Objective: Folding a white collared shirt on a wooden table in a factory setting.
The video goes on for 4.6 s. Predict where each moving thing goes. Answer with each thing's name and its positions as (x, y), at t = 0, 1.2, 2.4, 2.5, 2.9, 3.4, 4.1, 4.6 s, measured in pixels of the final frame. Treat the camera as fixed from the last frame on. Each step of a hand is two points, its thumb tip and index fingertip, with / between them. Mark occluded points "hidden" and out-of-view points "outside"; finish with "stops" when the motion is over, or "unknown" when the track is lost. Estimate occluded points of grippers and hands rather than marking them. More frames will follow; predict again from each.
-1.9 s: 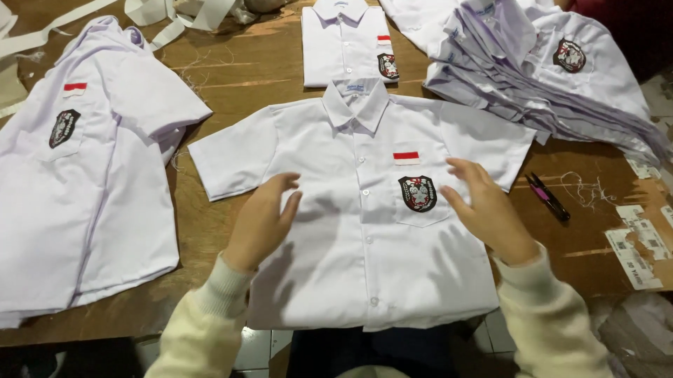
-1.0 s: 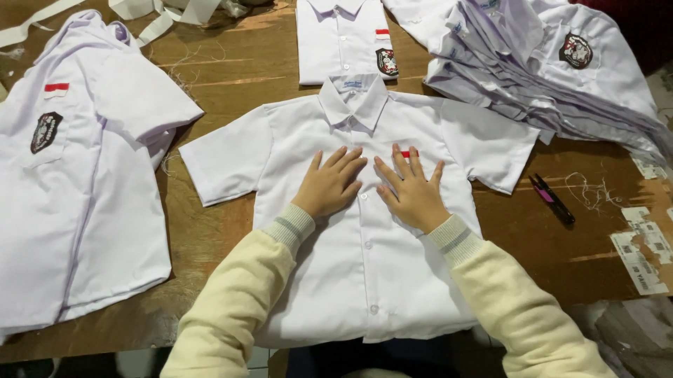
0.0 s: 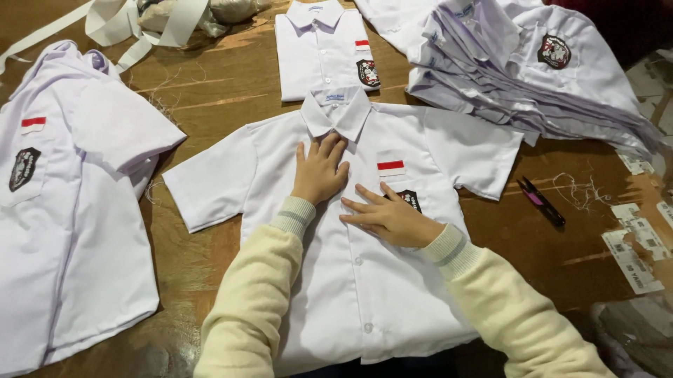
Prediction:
white collared short-sleeve shirt: (353, 226) (350, 223) (358, 220) (360, 211) (457, 103) (578, 59) (347, 210) (334, 220)
left hand: (348, 164)/(343, 142) (247, 133)/(241, 124) (190, 101)/(170, 86) (191, 103)/(171, 89) (211, 47)/(203, 45) outside (188, 143)/(211, 118) (148, 229)/(152, 244)
right hand: (362, 225)/(339, 217) (399, 120)/(398, 102) (518, 74)/(530, 62) (551, 48)/(561, 29) unknown

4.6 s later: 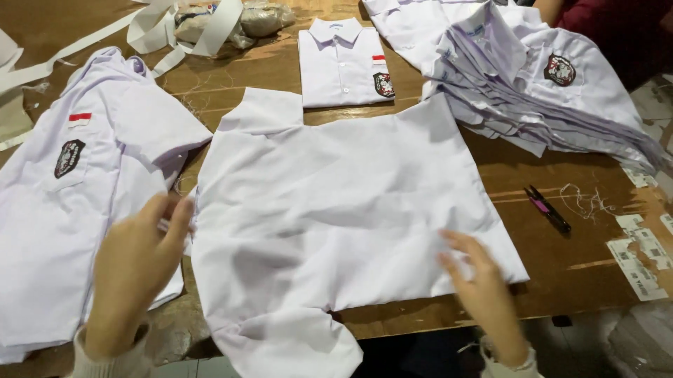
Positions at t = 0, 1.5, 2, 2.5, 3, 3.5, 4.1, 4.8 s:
white collared short-sleeve shirt: (352, 210) (347, 225) (343, 227) (357, 225) (356, 227) (360, 225) (357, 220) (362, 218)
left hand: (191, 205)/(192, 220) (209, 307)/(201, 316) (199, 265)/(177, 262) (244, 142)/(225, 150) (245, 135)/(232, 151) (250, 127)/(240, 139) (243, 131)/(235, 132) (244, 137)/(232, 135)
right hand: (437, 264)/(438, 238) (459, 131)/(468, 143) (459, 128)/(471, 137) (469, 125)/(472, 131) (464, 122)/(475, 127) (465, 120)/(478, 126) (466, 120)/(476, 127) (462, 128)/(481, 128)

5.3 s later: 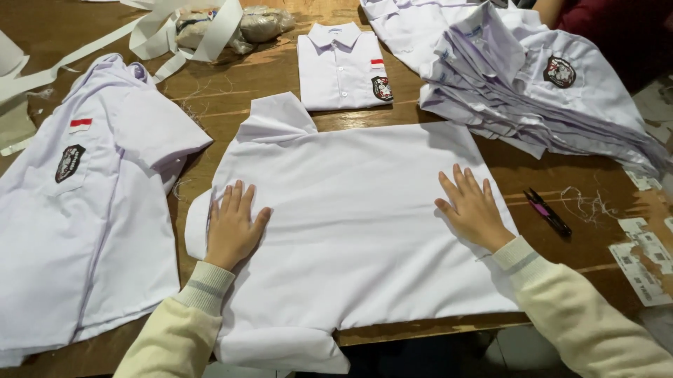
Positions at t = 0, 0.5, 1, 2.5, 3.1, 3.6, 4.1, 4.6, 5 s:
left hand: (268, 208)/(252, 189) (185, 309)/(184, 319) (195, 335)/(195, 348) (311, 310)/(296, 271) (269, 249)/(265, 226) (302, 236)/(289, 205) (279, 200)/(278, 185) (291, 194)/(278, 172) (292, 194)/(279, 173)
right hand: (433, 198)/(441, 175) (540, 285)/(547, 300) (540, 296)/(545, 303) (459, 287)/(477, 253) (416, 246)/(432, 205) (415, 221)/(423, 194) (439, 178)/(462, 149) (427, 152)/(436, 135) (436, 150)/(446, 133)

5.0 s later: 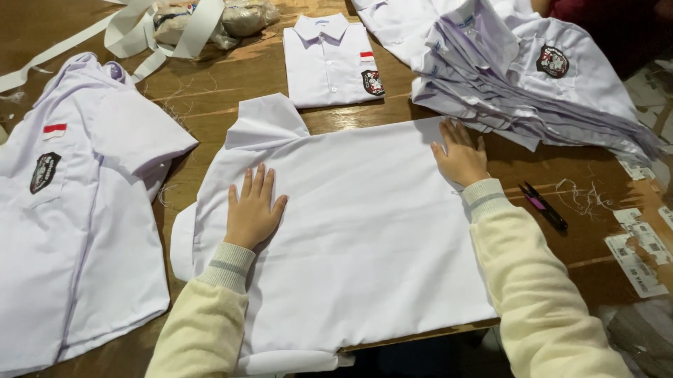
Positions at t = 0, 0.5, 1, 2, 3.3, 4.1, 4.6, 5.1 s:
white collared short-sleeve shirt: (347, 229) (345, 231) (344, 231) (345, 226) (346, 233) (337, 241) (347, 237) (347, 237)
left hand: (285, 194)/(271, 172) (245, 171)/(238, 160) (228, 154)/(217, 160) (221, 155)/(228, 150) (215, 338)/(210, 355) (223, 307)/(213, 301) (264, 291)/(243, 262) (266, 290)/(246, 262)
right hand: (432, 143)/(441, 125) (427, 145)/(434, 121) (310, 124)/(319, 116) (258, 139)/(252, 137) (223, 148)/(218, 148) (222, 161)/(218, 153) (221, 235)/(204, 207) (205, 232)/(206, 194)

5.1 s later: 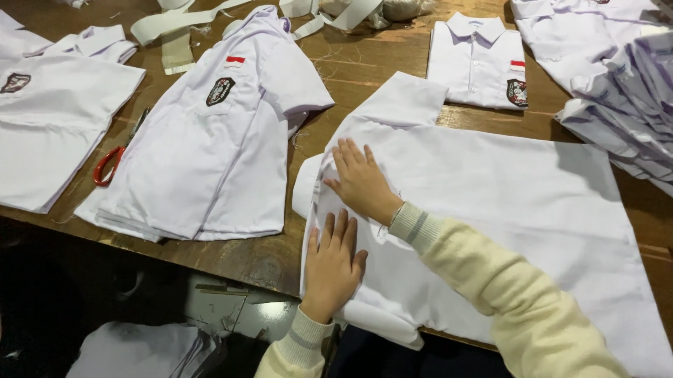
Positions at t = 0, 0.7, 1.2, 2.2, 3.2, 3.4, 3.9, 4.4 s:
left hand: (366, 248)/(354, 218) (330, 141)/(319, 145) (332, 130)/(324, 135) (344, 105)/(338, 105) (353, 110)/(353, 108) (352, 109)/(354, 106) (342, 147)/(339, 128) (310, 264)/(301, 271)
right hand: (325, 181)/(335, 149) (329, 184)/(335, 157) (327, 182)/(332, 158) (331, 182)/(330, 160) (361, 160)/(360, 141) (359, 159)/(358, 139) (356, 164)/(364, 137) (337, 186)/(336, 160)

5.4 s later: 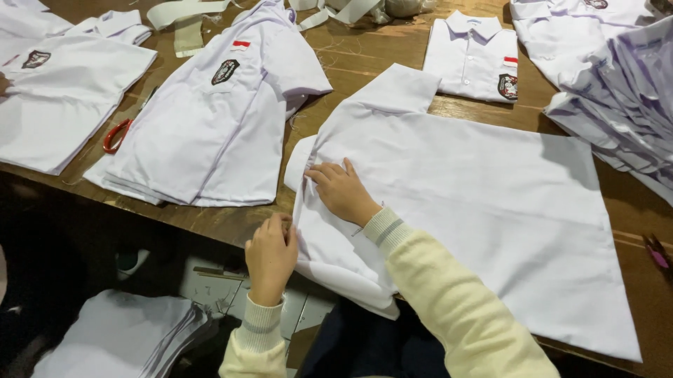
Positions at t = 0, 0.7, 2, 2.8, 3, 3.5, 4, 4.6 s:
white collared short-sleeve shirt: (447, 210) (447, 209) (443, 206) (438, 200) (441, 197) (441, 204) (430, 206) (425, 213)
left hand: (291, 230)/(289, 221) (301, 198)/(296, 201) (293, 198)/(291, 205) (291, 197)/(285, 197) (286, 215)/(275, 208) (290, 230)/(288, 222) (265, 257)/(261, 263) (276, 267)/(260, 261)
right hand: (319, 186)/(308, 177) (318, 187)/(304, 175) (317, 178)/(315, 150) (345, 146)/(349, 116) (429, 213)/(440, 174) (557, 305)/(586, 282) (633, 353)/(641, 362) (624, 362)/(629, 371)

